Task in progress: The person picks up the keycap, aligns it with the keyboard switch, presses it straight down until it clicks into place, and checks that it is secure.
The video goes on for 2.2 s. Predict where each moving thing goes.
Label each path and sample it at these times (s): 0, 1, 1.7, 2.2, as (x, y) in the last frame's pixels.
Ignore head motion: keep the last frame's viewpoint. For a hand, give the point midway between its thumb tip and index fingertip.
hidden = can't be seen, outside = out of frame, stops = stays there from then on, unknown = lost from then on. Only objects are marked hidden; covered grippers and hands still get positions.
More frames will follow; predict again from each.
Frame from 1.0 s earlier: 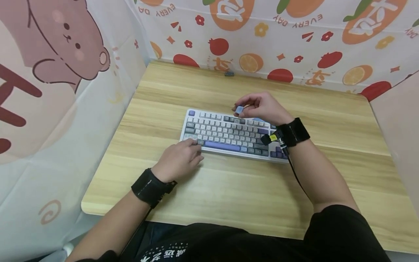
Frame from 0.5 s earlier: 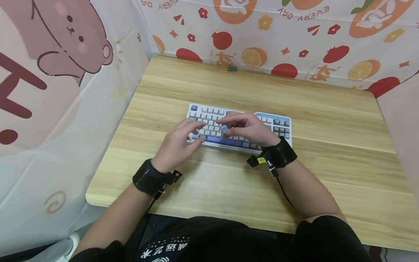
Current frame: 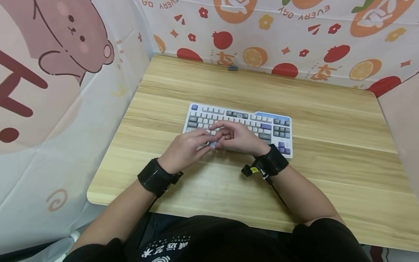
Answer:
light blue keycap: (213, 145) (189, 135) (189, 135) hidden
left hand: (204, 144) (178, 134) (174, 136) (178, 134)
right hand: (202, 136) (210, 141) (211, 146) (216, 144)

